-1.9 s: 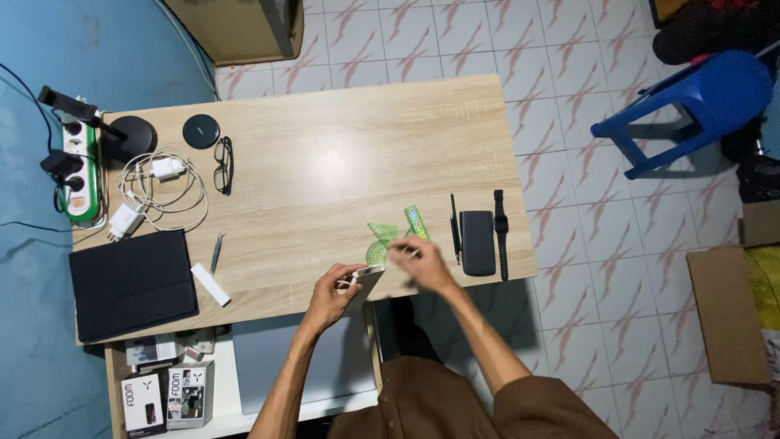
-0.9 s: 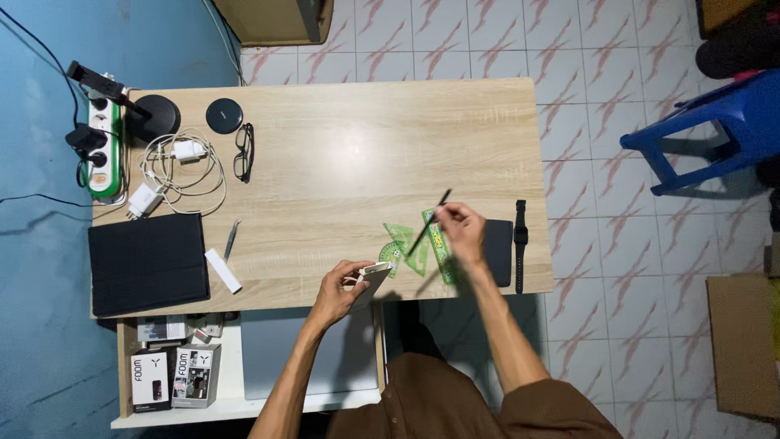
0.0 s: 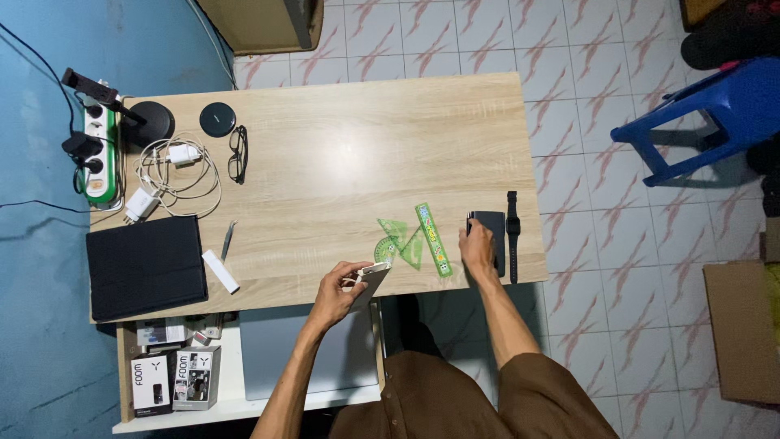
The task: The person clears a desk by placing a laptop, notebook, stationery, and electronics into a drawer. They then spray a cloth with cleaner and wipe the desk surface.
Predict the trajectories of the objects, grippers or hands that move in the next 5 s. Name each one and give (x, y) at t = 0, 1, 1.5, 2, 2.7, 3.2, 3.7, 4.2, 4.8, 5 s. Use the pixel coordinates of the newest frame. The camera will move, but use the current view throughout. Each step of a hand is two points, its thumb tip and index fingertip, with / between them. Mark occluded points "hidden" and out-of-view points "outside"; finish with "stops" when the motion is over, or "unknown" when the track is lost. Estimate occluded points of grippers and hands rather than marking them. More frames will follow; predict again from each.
white stylus box: (370, 282) (372, 283) (373, 283) (370, 297) (368, 299) (369, 328) (368, 337) (368, 346) (366, 353) (364, 352)
thick black stylus pen: (468, 232) (453, 240) (407, 236) (373, 268) hidden hidden hidden hidden hidden hidden
left hand: (367, 286)/(373, 265) (369, 289)/(374, 268) (370, 286)/(375, 265) (370, 290)/(371, 271) (349, 290)/(339, 267) (347, 285)/(349, 274) (340, 291)/(344, 281) (341, 303)/(346, 296) (335, 306)/(338, 305) (338, 308)/(342, 302)
right hand: (461, 228)/(469, 221) (449, 229)/(462, 219) (415, 231)/(412, 229) (374, 274)/(375, 264) (381, 289)/(381, 277) (372, 301)/(368, 278) (369, 309)/(369, 276) (368, 312)/(361, 286) (360, 324)/(348, 295) (361, 315)/(353, 295)

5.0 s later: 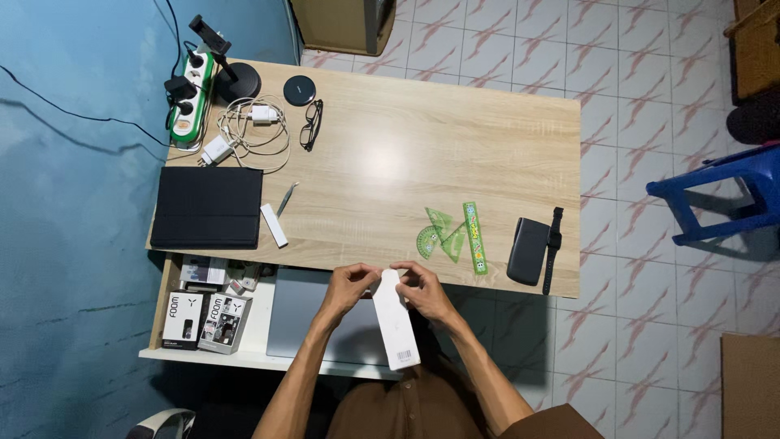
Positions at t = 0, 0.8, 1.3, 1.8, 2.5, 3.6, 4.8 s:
white stylus box: (395, 321) (269, 317) (265, 306) (265, 312) (265, 323) stops
small slim white box: (274, 226) (274, 226) (274, 226) (274, 226) (257, 266) hidden hidden
green patterned ruler: (475, 238) (475, 238) (475, 238) (475, 238) (475, 238) (475, 238) (493, 264)
left hand: (378, 274)/(381, 272) (293, 334)/(267, 324) (281, 327)/(254, 316) (271, 338)/(255, 322) (238, 320)/(237, 311) (247, 338)/(248, 339) (438, 299)/(438, 294)
right hand: (397, 287)/(392, 267) (324, 294)/(323, 279) (337, 301)/(336, 289) (306, 269)/(313, 253) (280, 286)/(283, 277) (314, 326)/(316, 319) (494, 297)/(505, 292)

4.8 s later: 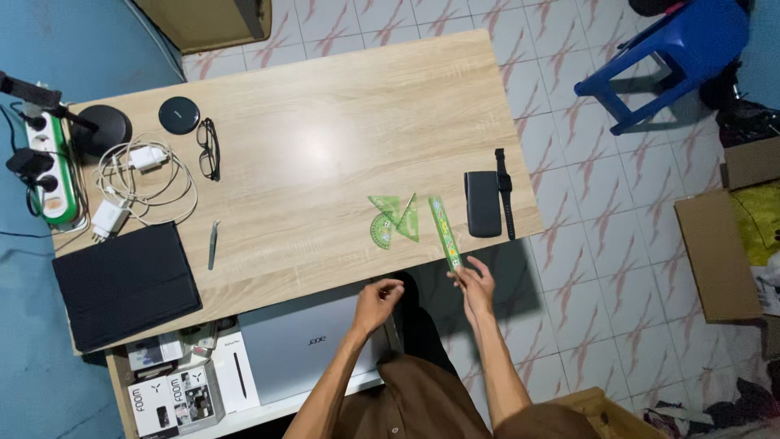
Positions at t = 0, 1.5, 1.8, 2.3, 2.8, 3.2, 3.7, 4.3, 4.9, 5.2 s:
green patterned ruler: (446, 235) (346, 269) (336, 269) (297, 287) (314, 284) (314, 286) (307, 281) (303, 284) (312, 286) (315, 283)
long green set square: (408, 222) (387, 266) (354, 291) (311, 303) (326, 300) hidden hidden hidden hidden hidden
green protractor: (380, 230) (380, 230) (380, 230) (378, 236) (374, 253) (321, 294) (315, 293) (316, 296) (326, 300) (330, 300)
small green set square: (386, 205) (386, 205) (386, 205) (386, 205) (386, 205) (386, 205) (386, 205) (391, 252) (398, 257) (376, 261)
left hand: (402, 290)/(400, 283) (349, 280)/(355, 261) (352, 284)/(350, 266) (321, 301)/(308, 280) (329, 305)/(323, 275) (307, 298)/(328, 280) (304, 297)/(320, 278) (310, 297)/(313, 277) (320, 300)/(324, 279) (324, 301)/(328, 280)
right hand: (456, 267)/(466, 256) (403, 286)/(401, 285) (358, 311)/(363, 318) (377, 283)/(376, 248) (388, 265)/(386, 251) (358, 329)/(332, 309) (341, 321)/(328, 305) (408, 278)/(386, 264) (414, 286)/(393, 269) (382, 265)/(378, 258)

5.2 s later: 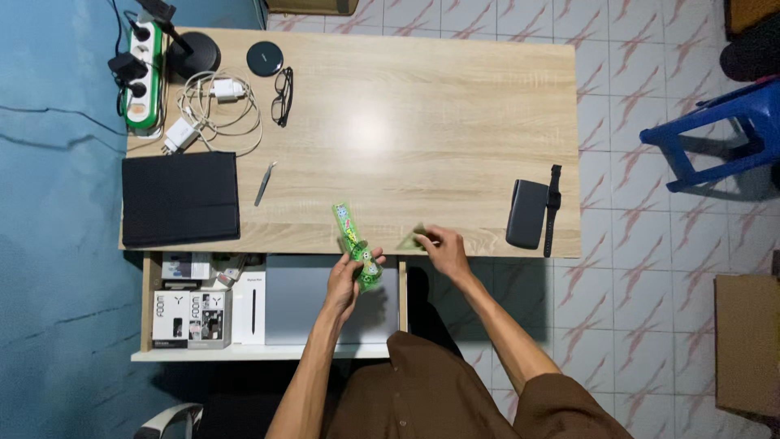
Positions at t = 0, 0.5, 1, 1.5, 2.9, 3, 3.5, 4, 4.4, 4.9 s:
green patterned ruler: (353, 244) (328, 263) (260, 292) (267, 298) (260, 298) stops
small green set square: (413, 239) (335, 268) hidden hidden hidden hidden hidden hidden hidden hidden
left hand: (359, 261)/(366, 244) (334, 281)/(339, 264) (253, 316)/(247, 300) (255, 318)/(247, 304) (273, 191)/(268, 186) (267, 203)/(264, 198) (244, 316)/(239, 318) (250, 260)/(247, 260) (280, 117)/(275, 115) (286, 90)/(282, 92)
right hand: (419, 243)/(416, 235) (336, 276)/(340, 253) (325, 295)/(327, 285) (336, 290)/(337, 284) (333, 247)/(334, 242) (333, 248)/(334, 243) (300, 292)/(301, 287) (318, 235)/(319, 230) (339, 203)/(344, 194) (336, 203)/(338, 192)

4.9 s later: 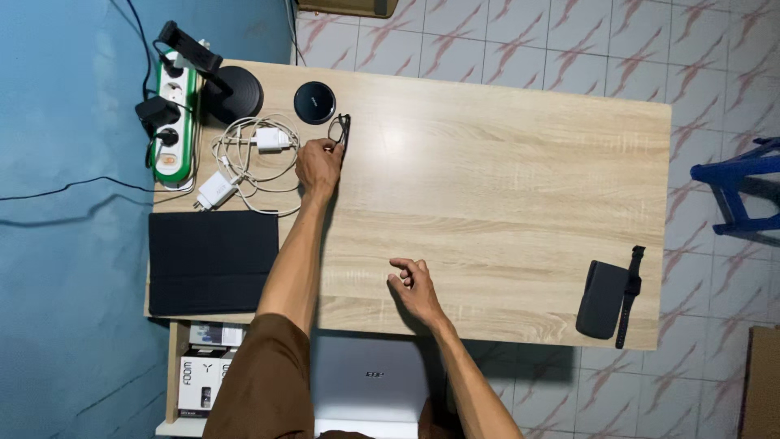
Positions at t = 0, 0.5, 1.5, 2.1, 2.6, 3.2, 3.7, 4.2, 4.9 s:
black-framed eyeglasses: (339, 138) (275, 299) (253, 351) hidden hidden (248, 391) stops
round black wireless charger: (314, 102) (314, 102) (314, 102) (314, 102) (327, 97) (211, 373) (212, 385) (212, 394) (212, 394)
black tablet in folio case: (212, 262) (212, 262) (212, 262) (212, 262) (212, 262) (212, 262) (212, 262) (229, 250) (255, 330)
left hand: (341, 146)/(335, 147) (270, 312)/(261, 309) (261, 345)/(248, 343) (341, 129)/(319, 95) (346, 116)/(306, 70) (237, 372)/(191, 368) (235, 375)/(200, 375) (194, 285)/(161, 285) (205, 372)/(194, 352)
right hand: (390, 278)/(392, 263) (402, 269)/(405, 256) (391, 266)/(397, 245) (388, 250)/(409, 199) (384, 244)/(407, 194) (397, 243)/(413, 202) (329, 287)/(328, 278) (293, 294)/(301, 277) (335, 344)/(346, 347)

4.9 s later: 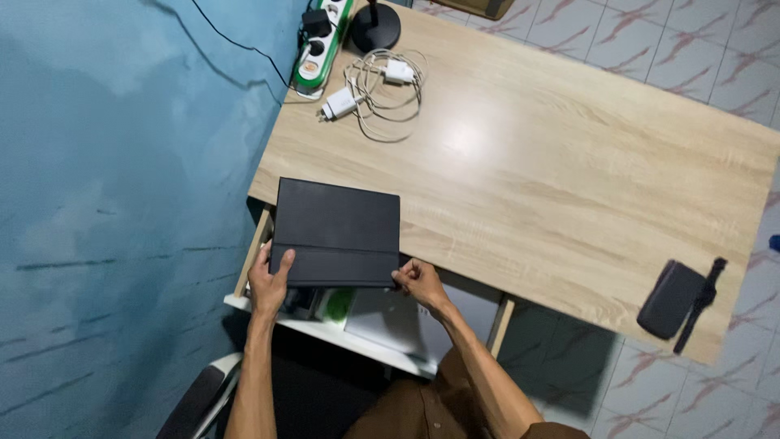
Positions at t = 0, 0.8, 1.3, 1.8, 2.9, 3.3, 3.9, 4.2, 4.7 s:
black tablet in folio case: (336, 233) (424, 320) (437, 334) (439, 325) stops
dark gray power bank: (670, 299) (670, 299) (670, 299) (670, 299) (528, 281) (385, 287) (371, 310) stops
black smartwatch: (707, 295) (707, 295) (707, 295) (707, 295) (698, 293) (619, 278) (500, 309) (478, 313) (462, 323)
left hand: (292, 250)/(283, 237) (388, 331)/(370, 309) (398, 336)/(380, 320) (562, 342)/(555, 314) (508, 294)/(496, 279) (372, 299)/(360, 283) (363, 315)/(354, 297) (366, 317)/(358, 295) (430, 320)/(433, 297)
right hand: (394, 272)/(402, 278) (473, 374)/(473, 357) (482, 369)/(488, 351) (603, 337)/(616, 331) (678, 290)/(702, 288) (613, 275)/(618, 260) (506, 309)/(504, 297) (482, 317)/(484, 301) (462, 320)/(471, 333)

